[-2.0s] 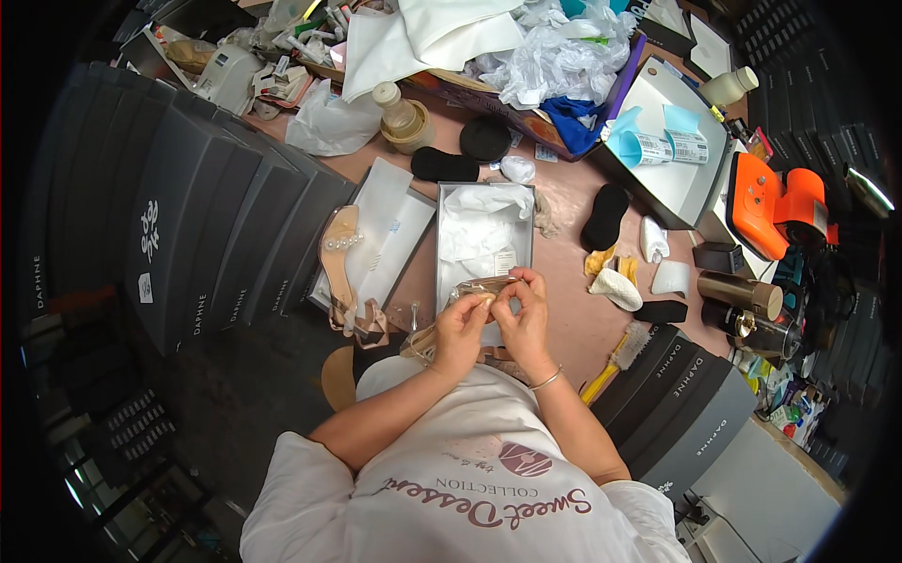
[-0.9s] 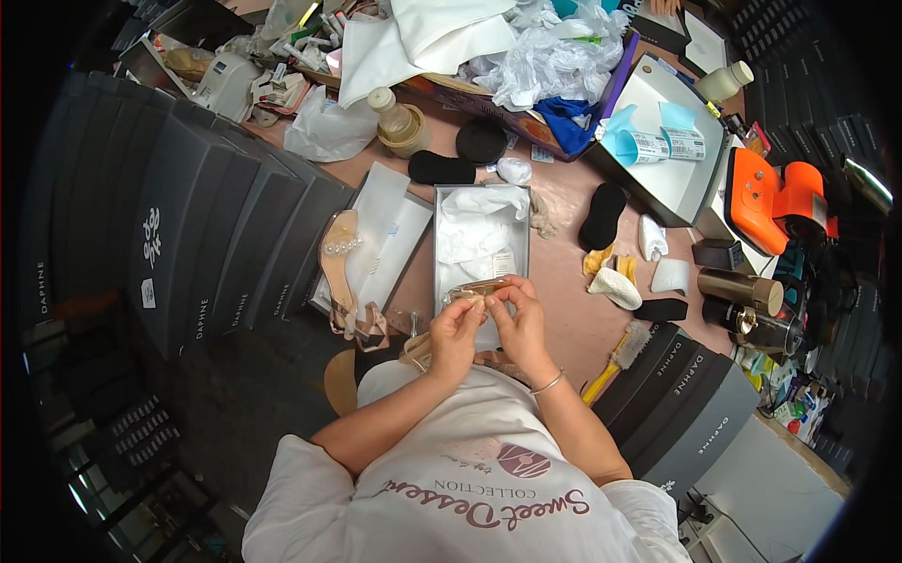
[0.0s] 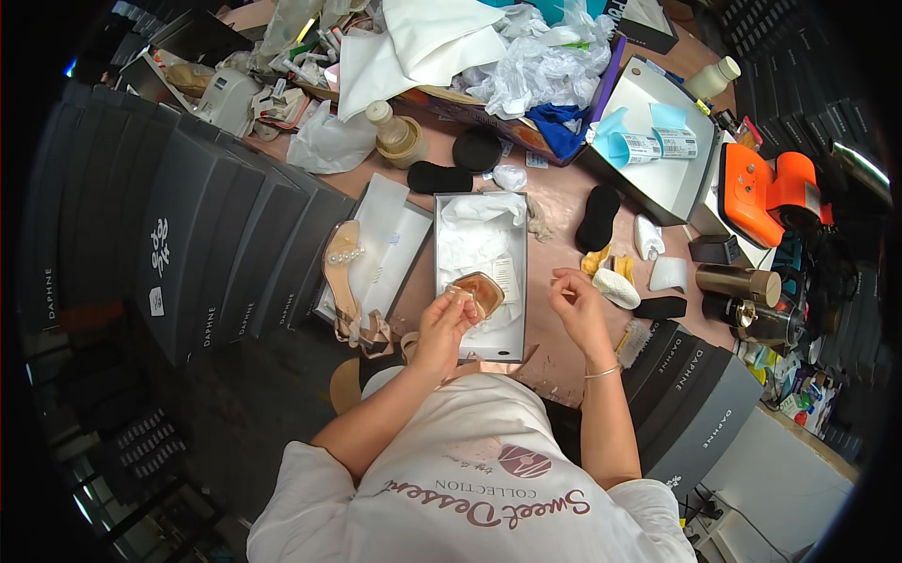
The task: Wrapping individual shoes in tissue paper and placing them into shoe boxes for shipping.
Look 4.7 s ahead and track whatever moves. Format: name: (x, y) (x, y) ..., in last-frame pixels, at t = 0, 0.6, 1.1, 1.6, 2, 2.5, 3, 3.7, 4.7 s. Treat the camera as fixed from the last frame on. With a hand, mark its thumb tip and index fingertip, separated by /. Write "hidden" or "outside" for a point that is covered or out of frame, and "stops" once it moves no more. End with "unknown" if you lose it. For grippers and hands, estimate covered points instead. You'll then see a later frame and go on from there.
rose-gold sandal with clear strap and ribbons: (462, 312) (454, 319) (559, 200) (715, 144) (728, 127) (733, 131) (727, 131) (725, 128) (718, 133)
left hand: (459, 295)/(468, 299) (456, 300)/(462, 300) (560, 179)/(567, 178) (732, 114)/(735, 120) (740, 98)/(744, 105) (748, 99)/(749, 107) (738, 98)/(740, 108) (739, 105)/(738, 105) (730, 103)/(730, 107)
right hand: (553, 288)/(556, 294) (526, 291)/(528, 261) (611, 164)/(596, 171) (765, 132)/(744, 136) (769, 126)/(749, 118) (773, 130)/(753, 124) (767, 129)/(748, 125) (755, 122)/(737, 122) (752, 125)/(732, 120)

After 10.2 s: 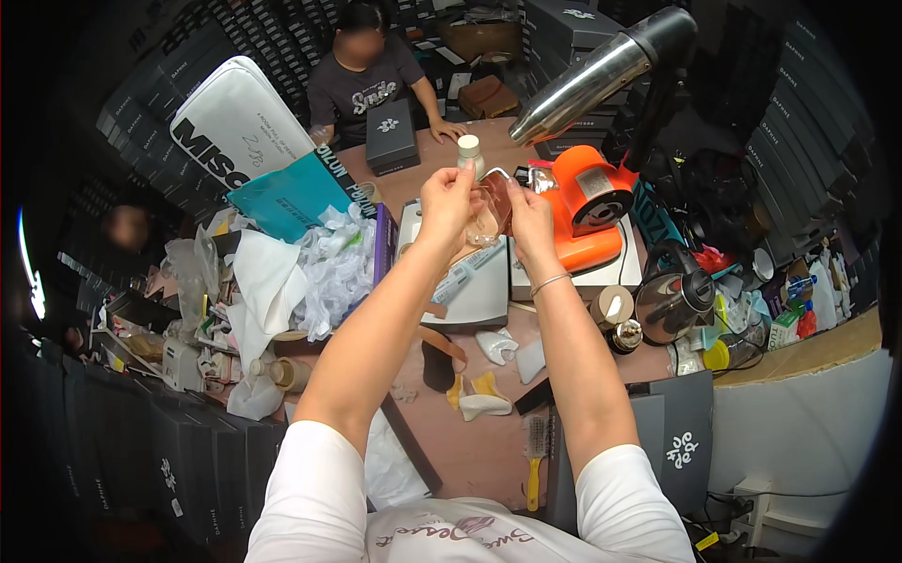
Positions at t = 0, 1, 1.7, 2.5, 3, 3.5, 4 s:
rose-gold sandal with clear strap and ribbons: (478, 229) (481, 242) (487, 237) (480, 235) (480, 236) (292, 373) (321, 516)
left hand: (471, 165)/(473, 179) (468, 186)/(479, 191) (471, 185)/(481, 189) (462, 185)/(474, 189) (456, 188)/(468, 191) (247, 352)/(267, 336) (299, 507)/(307, 502)
right hand: (513, 179)/(498, 193) (508, 175)/(493, 190) (515, 171)/(500, 190) (505, 175)/(492, 192) (502, 175)/(486, 192) (549, 244)/(562, 238) (561, 246)/(566, 215)

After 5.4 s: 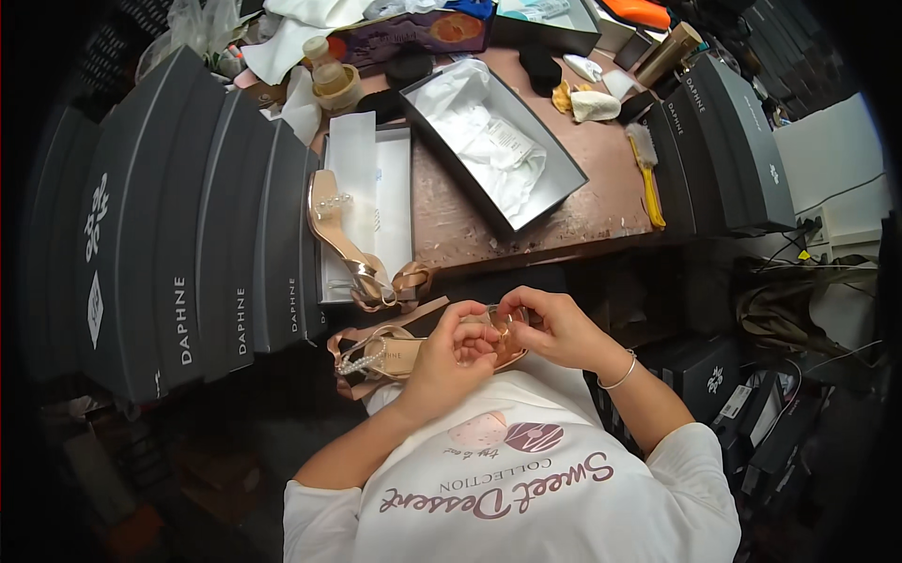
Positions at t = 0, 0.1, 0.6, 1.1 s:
rose-gold sandal with clear strap and ribbons: (430, 352) (431, 344) (424, 328) (418, 332)
left hand: (490, 351)/(482, 311) (487, 347)/(481, 308) (472, 341)/(478, 307) (463, 347)/(471, 307)
right hand: (515, 326)/(505, 314) (515, 329)/(508, 318) (506, 340)/(498, 330) (484, 342)/(494, 334)

